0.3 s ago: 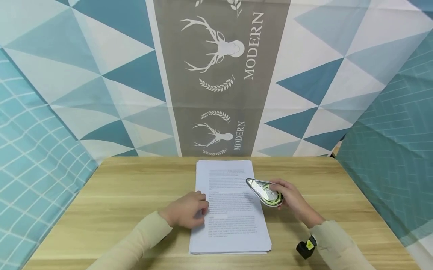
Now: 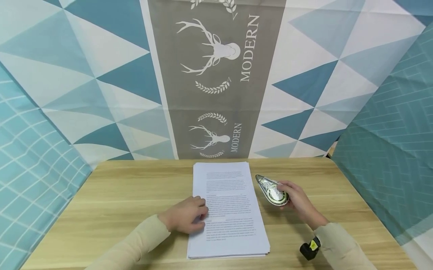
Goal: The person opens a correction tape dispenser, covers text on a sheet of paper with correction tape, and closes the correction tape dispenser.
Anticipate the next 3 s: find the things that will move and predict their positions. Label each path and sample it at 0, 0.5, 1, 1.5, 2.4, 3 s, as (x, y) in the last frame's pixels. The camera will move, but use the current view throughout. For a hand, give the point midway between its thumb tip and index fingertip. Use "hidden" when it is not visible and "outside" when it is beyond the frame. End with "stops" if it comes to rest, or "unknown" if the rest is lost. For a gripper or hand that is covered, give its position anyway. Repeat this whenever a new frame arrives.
green and clear correction tape dispenser: (273, 191) (280, 186) (281, 184) stops
right hand: (275, 186) (284, 183) (286, 182) stops

